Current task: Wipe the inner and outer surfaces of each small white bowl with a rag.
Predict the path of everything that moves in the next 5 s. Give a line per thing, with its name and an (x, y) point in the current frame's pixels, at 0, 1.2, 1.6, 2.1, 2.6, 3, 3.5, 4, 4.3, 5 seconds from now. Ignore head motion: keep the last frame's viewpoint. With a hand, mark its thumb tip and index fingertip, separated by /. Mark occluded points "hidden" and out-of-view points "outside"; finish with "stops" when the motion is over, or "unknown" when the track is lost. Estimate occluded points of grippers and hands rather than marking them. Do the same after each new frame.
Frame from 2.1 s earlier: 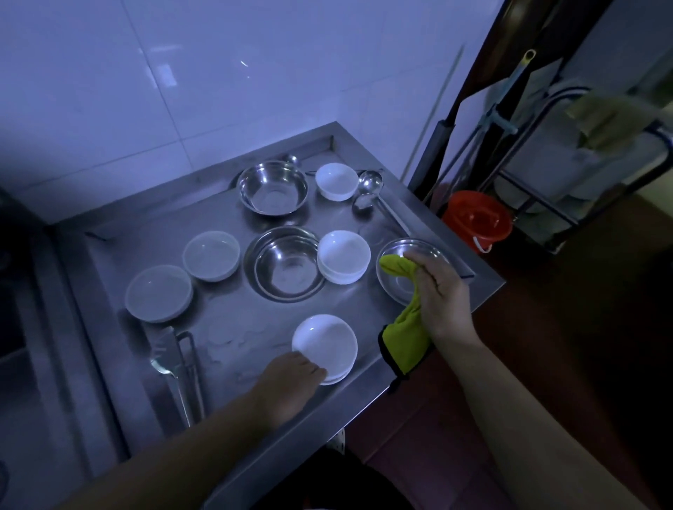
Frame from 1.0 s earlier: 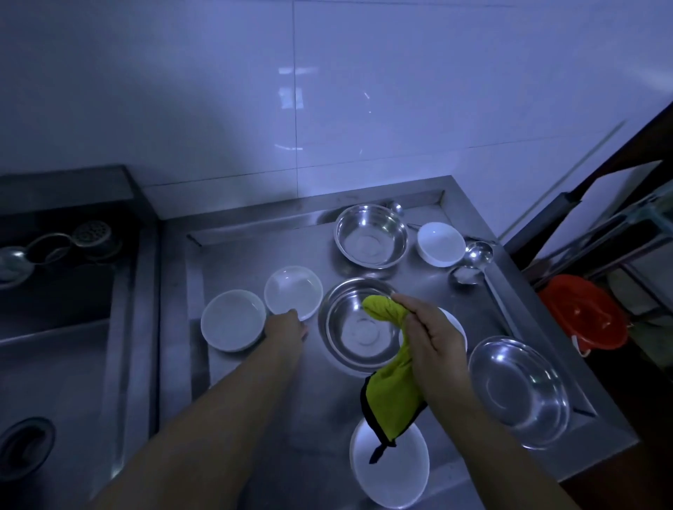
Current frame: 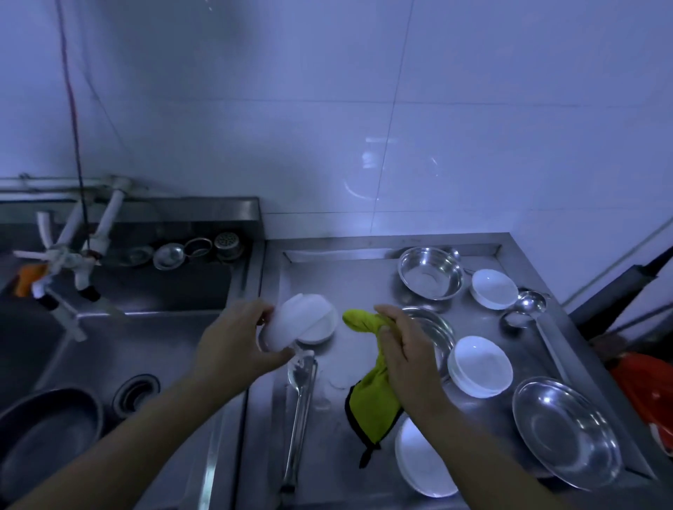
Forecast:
yellow-green rag with black trim: (374, 391) (303, 305) (294, 324) (284, 317) (286, 320) (323, 299) (320, 331) (301, 338) (316, 310) (360, 292)
small white bowl: (294, 322) (260, 257) (273, 226) (274, 211) (278, 209) (280, 253) (265, 248) (270, 250) (277, 266) (289, 271)
left hand: (292, 355)/(275, 321) (248, 218)/(256, 222) (233, 200)/(256, 178) (237, 207)/(247, 173) (252, 224)/(248, 182) (256, 226)/(283, 201) (230, 224)/(245, 191) (243, 216)/(260, 191) (261, 218)/(280, 211) (269, 285)/(274, 284)
right hand: (382, 327)/(373, 309) (282, 283)/(274, 278) (267, 278)/(242, 260) (259, 265)/(236, 245) (266, 258)/(247, 235) (293, 284)/(280, 277) (290, 288)/(272, 272) (259, 272)/(250, 243) (299, 304)/(290, 297) (351, 265)/(348, 213)

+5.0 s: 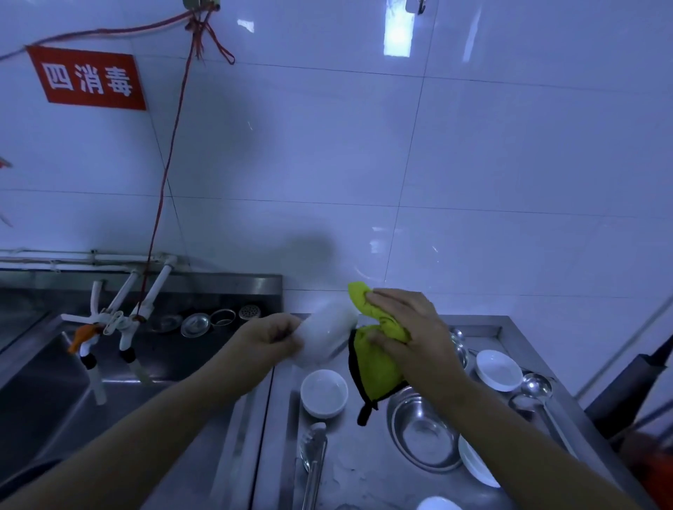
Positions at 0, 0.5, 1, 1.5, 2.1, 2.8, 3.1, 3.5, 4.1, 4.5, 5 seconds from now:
yellow-green rag with black trim: (376, 352) (353, 341) (382, 345) (390, 359) (340, 346) (363, 369) (402, 358) (430, 400) outside outside outside
small white bowl: (324, 332) (348, 324) (340, 296) (340, 305) (331, 292) (346, 310) (363, 322) (398, 362) (462, 496) outside outside
left hand: (306, 344)/(311, 343) (338, 329)/(354, 312) (313, 309)/(325, 292) (309, 309)/(325, 294) (319, 296)/(329, 284) (324, 314)/(343, 304) (331, 322)/(350, 310) (392, 359)/(405, 350) (449, 507)/(465, 505) outside outside/(426, 501)
right hand: (369, 331)/(368, 291) (350, 321)/(328, 302) (393, 292)/(388, 261) (387, 303)/(367, 285) (345, 315)/(333, 287) (391, 316)/(380, 285) (406, 299)/(392, 273) (424, 327)/(398, 313) (587, 502)/(562, 472) outside/(576, 497) (540, 481)/(519, 455)

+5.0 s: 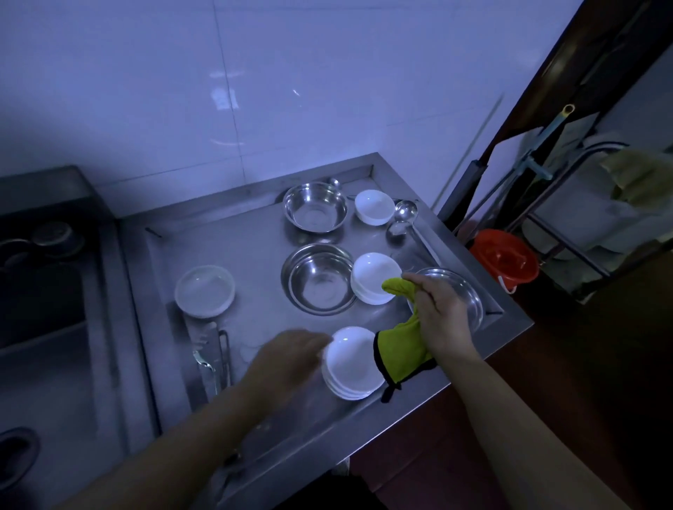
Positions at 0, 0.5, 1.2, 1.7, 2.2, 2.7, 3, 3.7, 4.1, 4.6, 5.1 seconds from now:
yellow-green rag with black trim: (402, 342) (330, 304) (287, 299) (222, 297) (109, 325) (176, 257) (137, 282) (174, 241) (122, 278) (211, 266) (189, 294)
small white bowl: (205, 291) (204, 290) (185, 273) (124, 247) (65, 207) (96, 194) (99, 151) (104, 154) (84, 125) (97, 182) (109, 201)
left hand: (315, 368)/(328, 346) (186, 303)/(175, 306) (177, 296)/(161, 281) (125, 296)/(82, 252) outside (4, 149)/(38, 119) outside outside/(4, 56) outside (19, 123)/(26, 71) (42, 151)/(66, 124)
right hand: (418, 292)/(400, 279) (338, 258)/(316, 244) (292, 257)/(270, 245) (227, 243)/(222, 227) (66, 310)/(40, 246) (127, 225)/(120, 225) (85, 227)/(28, 203) (129, 208)/(93, 202) (77, 200)/(10, 174) (157, 204)/(107, 163) (126, 242)/(106, 239)

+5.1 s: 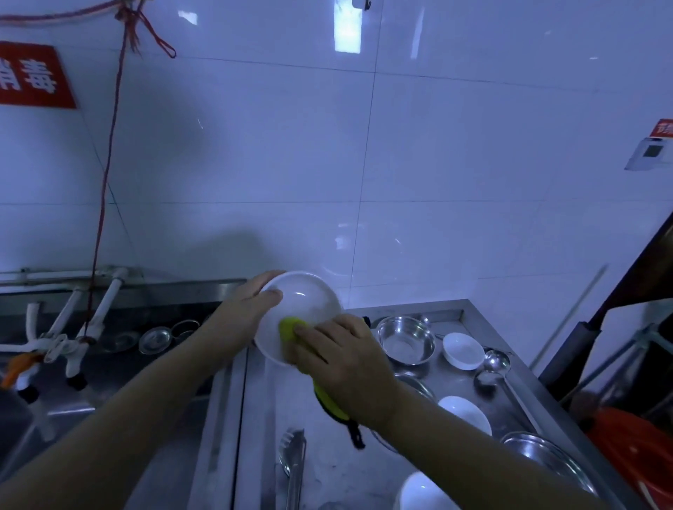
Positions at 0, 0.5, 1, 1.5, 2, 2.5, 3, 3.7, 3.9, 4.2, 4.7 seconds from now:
yellow-green rag with black trim: (326, 385) (354, 391) (338, 346) (369, 326) (345, 364) (345, 360) (324, 346) (316, 365) (332, 355) (297, 380) (389, 421)
small white bowl: (298, 317) (315, 324) (325, 319) (341, 303) (316, 290) (317, 289) (313, 300) (307, 304) (308, 314) (295, 341) (372, 386)
left hand: (286, 289)/(299, 279) (283, 374)/(292, 366) (322, 311)/(336, 307) (324, 312)/(338, 294) (289, 299)/(308, 280) (293, 295)/(310, 277) (313, 297)/(323, 288) (276, 309)/(294, 298) (265, 319)/(281, 301) (273, 336)/(292, 332) (348, 387)/(360, 386)
right hand: (302, 342)/(293, 338) (335, 356)/(320, 344) (336, 311)/(325, 281) (372, 265)/(349, 251) (347, 307)/(328, 281) (357, 299)/(335, 276) (323, 304)/(312, 280) (344, 310)/(331, 281) (352, 297)/(336, 267) (297, 306)/(269, 286) (408, 361)/(394, 338)

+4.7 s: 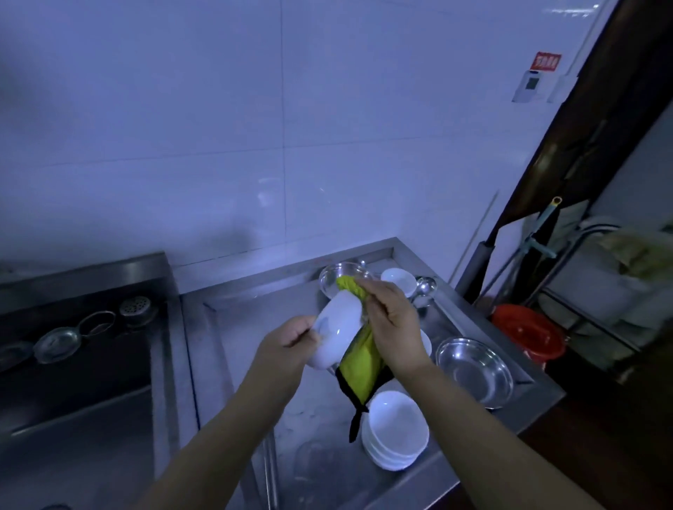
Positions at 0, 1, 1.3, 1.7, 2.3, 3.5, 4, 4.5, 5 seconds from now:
yellow-green rag with black trim: (361, 355) (500, 339) (488, 338) (484, 313) (497, 287) (499, 230) (501, 229) (508, 238) (532, 225)
small white bowl: (335, 329) (412, 337) (416, 332) stops
small white bowl: (399, 281) (399, 281) (399, 281) (399, 281) (401, 278) (467, 206) (487, 212) (491, 201) (511, 188)
left hand: (315, 335)/(328, 331) (404, 375)/(414, 365) (418, 365)/(422, 349) (416, 285)/(412, 280) (407, 290)/(400, 292) (469, 205)/(465, 207) (488, 195)/(480, 197) (489, 194)/(484, 185) (507, 186)/(512, 170)
right hand: (368, 298)/(354, 278) (493, 308)/(487, 293) (486, 306)/(476, 294) (477, 285)/(473, 273) (482, 267)/(476, 259) (486, 209)/(474, 200) (492, 229)/(489, 226) (488, 228)/(485, 217) (512, 214)/(514, 198)

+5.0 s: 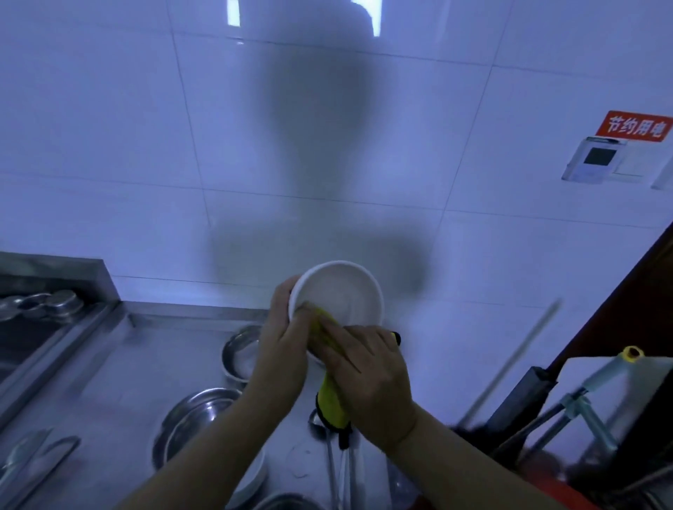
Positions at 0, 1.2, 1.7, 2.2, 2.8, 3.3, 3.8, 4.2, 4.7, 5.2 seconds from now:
yellow-green rag with black trim: (332, 384) (421, 380) (435, 382) (415, 410) (428, 391) (388, 364) (398, 350) (397, 399) (375, 366) (384, 376)
small white bowl: (336, 307) (395, 299) (388, 337) (382, 337) (363, 338) (368, 314) (362, 327) (336, 314) (335, 311) (339, 308)
left hand: (310, 301)/(315, 278) (379, 310)/(375, 282) (368, 324)/(373, 292) (360, 312)/(370, 293) (339, 413)/(355, 398) (359, 338)/(371, 333) (342, 338)/(358, 323) (307, 323)/(319, 303) (331, 324)/(341, 305) (315, 317)/(325, 307)
right hand: (315, 351)/(309, 326) (391, 339)/(378, 325) (400, 336)/(380, 320) (381, 395)/(355, 375) (387, 364)/(376, 363) (380, 348)/(361, 312) (389, 284)/(375, 267) (377, 332)/(361, 306) (372, 286)/(355, 255) (404, 305)/(389, 268)

